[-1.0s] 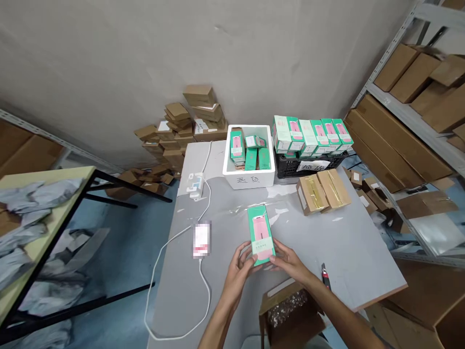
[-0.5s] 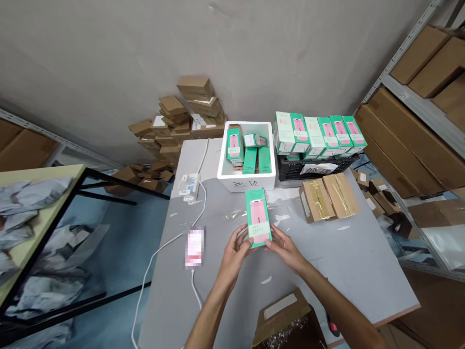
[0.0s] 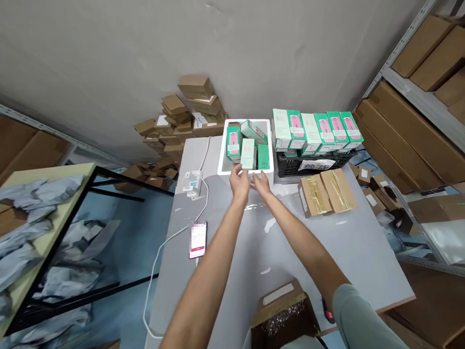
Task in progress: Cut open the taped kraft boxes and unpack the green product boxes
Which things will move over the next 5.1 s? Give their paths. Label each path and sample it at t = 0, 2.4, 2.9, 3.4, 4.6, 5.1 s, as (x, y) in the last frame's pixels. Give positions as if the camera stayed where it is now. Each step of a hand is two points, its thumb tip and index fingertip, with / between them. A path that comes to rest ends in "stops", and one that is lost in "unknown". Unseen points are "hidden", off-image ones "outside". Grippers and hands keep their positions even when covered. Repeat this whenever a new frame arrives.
open kraft box with bubble wrap: (283, 318) outside outside outside outside outside
right hand: (248, 173)/(252, 171) outside outside outside unknown

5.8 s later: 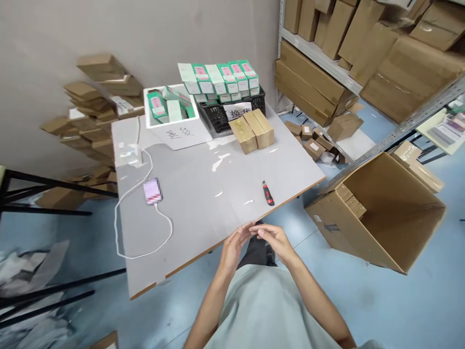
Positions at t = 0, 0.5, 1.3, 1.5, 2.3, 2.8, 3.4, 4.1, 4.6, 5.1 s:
taped kraft box: (243, 134) (243, 134) (237, 132) (231, 132) (226, 169) (217, 208) (218, 204) (230, 201) (226, 201) (230, 204)
left hand: (243, 227)/(252, 224) (250, 168)/(252, 164) (238, 144)/(229, 145) (234, 142)/(218, 142) (226, 192)/(208, 177) (208, 233)/(195, 208) (208, 223)/(208, 220) (212, 219)/(218, 220) (210, 214)/(209, 214) (210, 217)/(213, 218)
right hand: (256, 231)/(250, 232) (259, 174)/(259, 171) (243, 150)/(248, 147) (242, 154)/(244, 150) (253, 181)/(259, 175) (242, 203)/(241, 188) (232, 203)/(233, 195) (249, 199)/(250, 199) (241, 190)/(244, 193) (245, 189)/(248, 195)

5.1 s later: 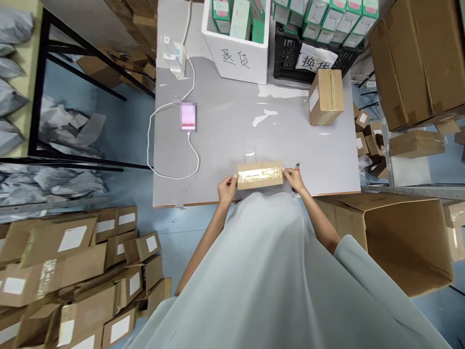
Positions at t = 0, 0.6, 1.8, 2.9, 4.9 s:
left hand: (236, 175)/(237, 177) (249, 189)/(245, 181) (240, 173)/(241, 172) (230, 172)/(233, 176) (249, 170)/(246, 172)
right hand: (280, 167)/(278, 172) (273, 185)/(275, 176) (278, 171)/(278, 170) (271, 174)/(266, 171) (281, 171)/(284, 165)

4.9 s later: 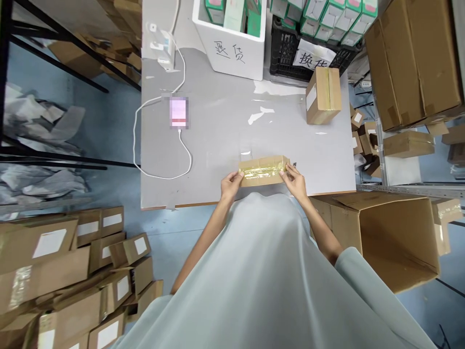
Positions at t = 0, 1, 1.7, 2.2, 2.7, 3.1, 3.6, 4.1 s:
taped kraft box: (263, 171) (262, 176) (248, 177) (265, 179) (257, 175) (253, 175) (253, 176) (247, 173)
right hand: (279, 172)/(281, 165) (280, 172)/(282, 169) (260, 179)/(259, 176) (287, 175)/(289, 170) (272, 172)/(278, 162) (273, 170)/(275, 162) (275, 172)/(276, 165) (267, 170)/(270, 161)

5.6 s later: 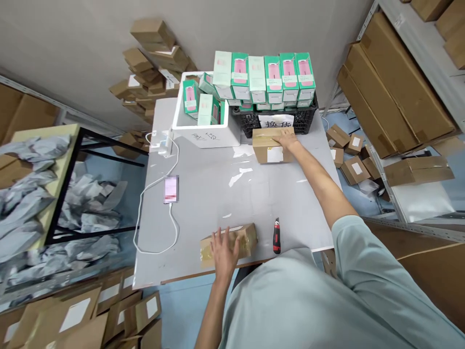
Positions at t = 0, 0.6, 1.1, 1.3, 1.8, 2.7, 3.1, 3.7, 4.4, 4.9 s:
red and black utility knife: (277, 236) (277, 236) (277, 229) (259, 233) (222, 255) (212, 257) (230, 248) (262, 238) (265, 238) (262, 243)
left hand: (238, 236)/(230, 226) (229, 251)/(207, 231) (223, 271)/(215, 233) (220, 273)/(217, 232) (221, 272)/(219, 232) (223, 266)/(219, 230) (224, 265)/(220, 231) (225, 261)/(215, 232) (243, 260)/(237, 230) (231, 267)/(222, 232)
right hand: (282, 154)/(272, 140) (274, 216)/(289, 200) (276, 235)/(280, 225) (256, 235)/(260, 230) (218, 259)/(228, 249) (218, 256)/(224, 252) (235, 249)/(240, 246) (262, 240)/(268, 238) (264, 241)/(268, 236) (256, 235)/(259, 243)

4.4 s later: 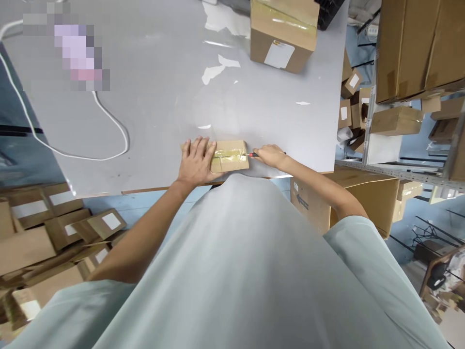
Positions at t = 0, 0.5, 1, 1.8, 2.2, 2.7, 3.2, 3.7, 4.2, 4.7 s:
taped kraft box: (220, 156) (209, 158) (226, 148) (213, 149) (211, 150) (212, 149) (211, 148) (214, 150) (212, 147) (212, 144)
red and black utility knife: (255, 155) (251, 159) (249, 153) (205, 164) (200, 163) (197, 162) (193, 162) (209, 183) (244, 155) (240, 146)
left hand: (230, 172)/(219, 141) (215, 177)/(198, 140) (226, 174)/(204, 131) (195, 139)/(194, 137) (194, 139)/(194, 136) (194, 139)/(196, 135) (191, 138)/(195, 136) (189, 140)/(192, 132) (238, 157)/(240, 142) (237, 155)/(238, 140)
right hand: (253, 158)/(256, 155) (243, 150)/(244, 161) (244, 152)/(247, 141) (201, 170)/(207, 157) (197, 167)/(207, 153) (193, 167)/(208, 153) (196, 171)/(205, 165) (205, 189)/(215, 175) (243, 161)/(247, 145) (240, 156)/(243, 139)

